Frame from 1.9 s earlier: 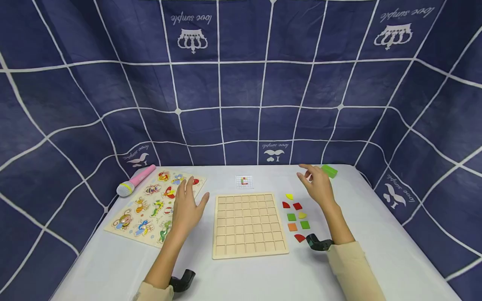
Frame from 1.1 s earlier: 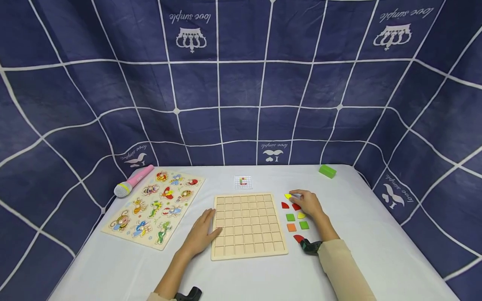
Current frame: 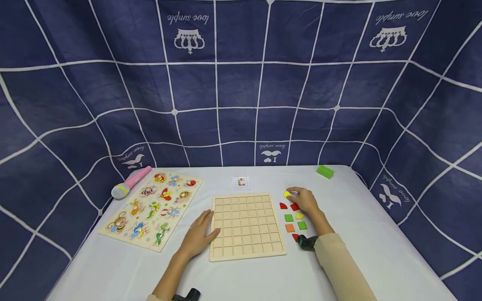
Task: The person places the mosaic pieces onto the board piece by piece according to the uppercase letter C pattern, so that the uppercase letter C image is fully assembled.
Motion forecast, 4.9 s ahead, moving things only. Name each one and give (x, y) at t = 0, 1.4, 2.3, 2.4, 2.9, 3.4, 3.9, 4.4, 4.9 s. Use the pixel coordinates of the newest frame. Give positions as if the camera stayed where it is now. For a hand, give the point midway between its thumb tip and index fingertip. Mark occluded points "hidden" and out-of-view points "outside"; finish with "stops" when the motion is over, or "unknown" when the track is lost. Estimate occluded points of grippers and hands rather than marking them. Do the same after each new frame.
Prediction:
yellow quarter-circle mosaic piece: (287, 194) (287, 193) (276, 200) (275, 198) (285, 192) (285, 193) (269, 192) (256, 201) (252, 204)
right hand: (286, 196) (286, 196) (274, 201) (274, 200) (283, 195) (284, 195) (267, 194) (254, 204) (249, 206)

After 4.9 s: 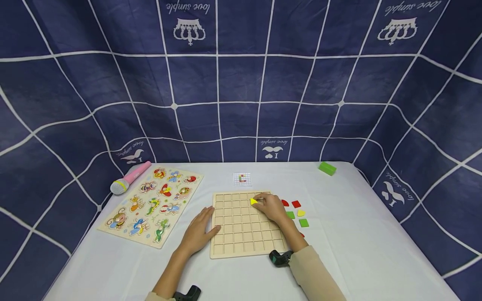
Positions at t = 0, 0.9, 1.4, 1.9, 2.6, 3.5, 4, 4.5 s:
red square mosaic piece: (296, 204) (296, 204) (296, 204) (295, 204) (295, 202) (263, 194) (244, 201) (243, 203)
right hand: (250, 204) (251, 203) (277, 197) (292, 204) (296, 204) (262, 196) (242, 202) (241, 204)

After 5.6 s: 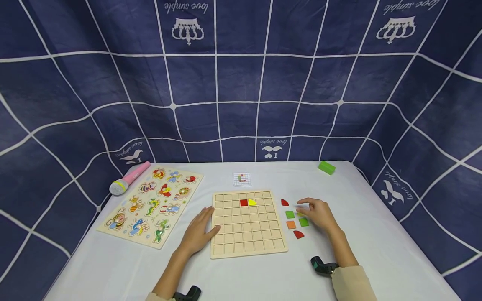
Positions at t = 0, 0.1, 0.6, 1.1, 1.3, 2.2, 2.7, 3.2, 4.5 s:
yellow quarter-circle mosaic piece: (300, 214) (300, 213) (301, 205) (301, 203) (302, 202) (302, 202) (302, 200) (276, 191) (236, 203)
right hand: (296, 209) (298, 212) (299, 209) (299, 205) (303, 204) (300, 204) (303, 204) (276, 194) (234, 204)

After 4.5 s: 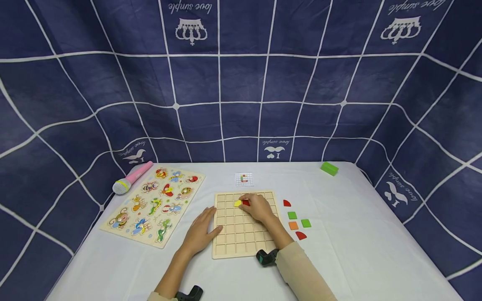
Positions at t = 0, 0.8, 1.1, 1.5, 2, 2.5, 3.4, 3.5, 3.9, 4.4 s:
green square mosaic piece: (292, 215) (292, 215) (292, 215) (292, 215) (292, 213) (278, 201) (239, 210) stops
right hand: (236, 205) (252, 200) (274, 202) (294, 211) (294, 216) (277, 204) (237, 212) (237, 212) (238, 212) (268, 210)

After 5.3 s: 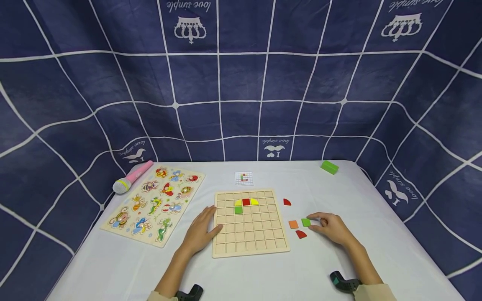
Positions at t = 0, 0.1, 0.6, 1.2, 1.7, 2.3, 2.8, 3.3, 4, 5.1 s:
green square mosaic piece: (306, 222) (306, 222) (297, 212) (253, 214) (239, 217) stops
right hand: (307, 227) (308, 226) (298, 216) (251, 217) (237, 219) (243, 218) (275, 205) (282, 203) (291, 203) (289, 203)

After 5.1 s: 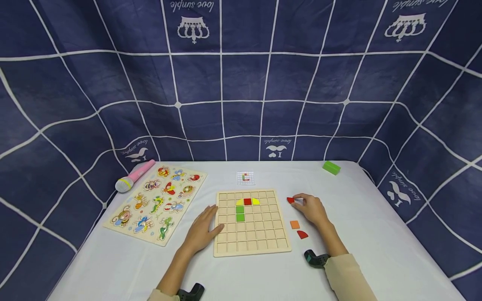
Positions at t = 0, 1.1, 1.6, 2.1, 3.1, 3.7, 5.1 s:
red quarter-circle mosaic piece: (291, 200) (241, 225) stops
orange square mosaic piece: (294, 225) (294, 225) (294, 225) (294, 225) (294, 225) (294, 224) (270, 215)
right hand: (291, 203) (240, 228) (240, 229) (239, 229) (256, 225) (294, 225) (271, 218)

